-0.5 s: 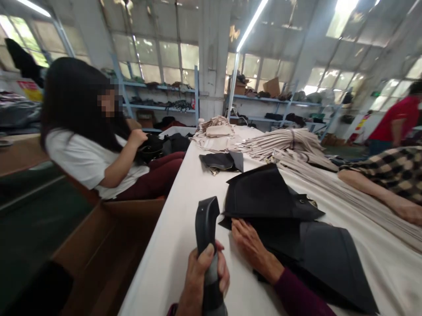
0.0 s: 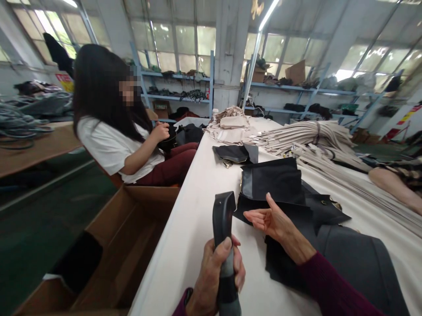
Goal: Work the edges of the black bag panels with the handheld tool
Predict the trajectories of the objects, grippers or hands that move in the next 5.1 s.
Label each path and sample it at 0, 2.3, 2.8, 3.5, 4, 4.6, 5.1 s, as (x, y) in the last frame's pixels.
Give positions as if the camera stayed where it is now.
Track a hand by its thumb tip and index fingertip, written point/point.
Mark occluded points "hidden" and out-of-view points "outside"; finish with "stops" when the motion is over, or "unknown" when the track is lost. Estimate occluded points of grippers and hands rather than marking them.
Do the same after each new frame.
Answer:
black handheld trimming tool: (224, 248) (229, 249) (234, 256) (248, 249) (238, 247) (230, 236) (230, 241)
black zippered bag panel: (274, 200) hidden (277, 225) (259, 202) (265, 216) (257, 213) (250, 224)
left hand: (227, 237)/(236, 243) (235, 237)/(241, 244) (239, 245)/(247, 253) (245, 264)/(255, 271) (240, 245)/(247, 255) (233, 239)/(240, 248) (231, 240)/(239, 246)

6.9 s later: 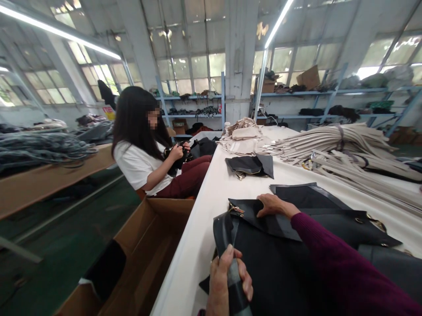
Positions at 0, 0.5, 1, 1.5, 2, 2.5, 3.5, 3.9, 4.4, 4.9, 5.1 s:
black handheld trimming tool: (228, 262) (228, 263) (227, 260) (229, 259) (229, 262) (235, 264) (234, 268) (235, 266) (239, 264) (241, 260) (242, 258)
black zippered bag panel: (269, 255) (267, 251) (279, 210) (272, 239) (272, 254) (277, 246) (273, 259) (275, 251) (270, 243) (270, 252) (269, 252)
left hand: (230, 243)/(240, 255) (229, 249)/(241, 260) (229, 256)/(242, 265) (231, 258)/(242, 266) (231, 256)/(242, 264) (238, 263)/(252, 273) (239, 262)/(249, 269) (238, 260)/(250, 269) (243, 264)/(255, 273) unknown

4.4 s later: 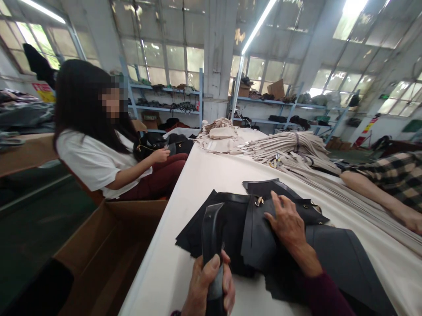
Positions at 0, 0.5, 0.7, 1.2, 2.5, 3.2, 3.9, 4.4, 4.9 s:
black handheld trimming tool: (212, 255) (215, 251) (215, 249) (215, 251) (223, 275) (248, 303) (239, 283) (226, 270) (221, 270)
black zippered bag panel: (241, 233) (241, 241) (240, 241) (240, 241) (242, 241) (233, 242) (233, 238) (223, 251) (241, 260)
right hand: (270, 211)/(274, 193) (264, 212)/(257, 210) (264, 208)/(261, 210) (268, 208)/(265, 211) (272, 237)/(266, 227) (268, 232)/(263, 224) (276, 232)/(267, 217) (251, 234)/(254, 236) (257, 226)/(248, 218)

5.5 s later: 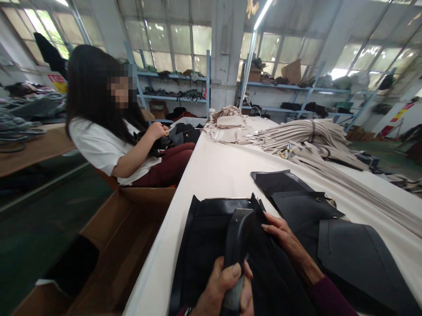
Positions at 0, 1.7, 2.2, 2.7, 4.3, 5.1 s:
black handheld trimming tool: (235, 259) hidden hidden (221, 253) (215, 315) (232, 309)
black zippered bag panel: (228, 253) (241, 231) (241, 162) (229, 163) stops
black zippered bag panel: (359, 265) (359, 265) (359, 265) (299, 263) outside hidden
right hand: (264, 225)/(253, 209) (274, 215)/(266, 210) (250, 130)/(247, 125) (322, 213)/(323, 213) (288, 267)/(286, 245) (300, 225)/(297, 231)

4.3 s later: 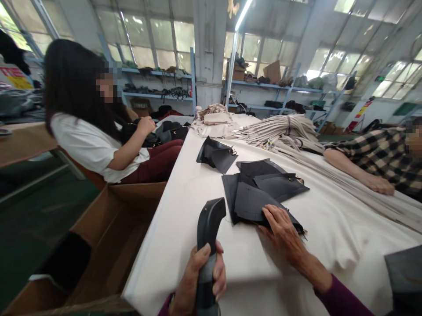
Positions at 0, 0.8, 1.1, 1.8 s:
black handheld trimming tool: (207, 252) (219, 248) (222, 245) (235, 245)
black zippered bag panel: (262, 207) (264, 209) (272, 204) (287, 197)
left hand: (206, 244)/(219, 249) (220, 247)/(230, 252) (223, 245)/(233, 252) (237, 252)/(247, 258)
right hand: (263, 225)/(262, 210) (269, 191)/(268, 197) unknown

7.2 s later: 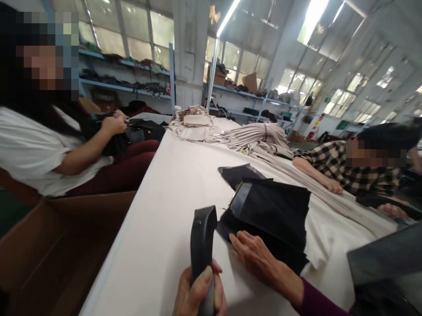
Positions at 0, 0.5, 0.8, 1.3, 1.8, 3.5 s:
black handheld trimming tool: (202, 259) (205, 260) (206, 266) (219, 281) (231, 279) hidden
black zippered bag panel: (270, 219) (266, 220) (268, 224) (271, 227) (271, 232) (256, 241)
left hand: (210, 265)/(220, 271) (210, 259)/(219, 266) (209, 261)/(218, 267) (223, 276)/(229, 284) (235, 255)/(240, 267) unknown
right hand: (238, 248)/(230, 239) (255, 234)/(247, 221) (254, 247)/(239, 231) (245, 247)/(240, 232) (250, 251)/(240, 240) (258, 223)/(249, 213)

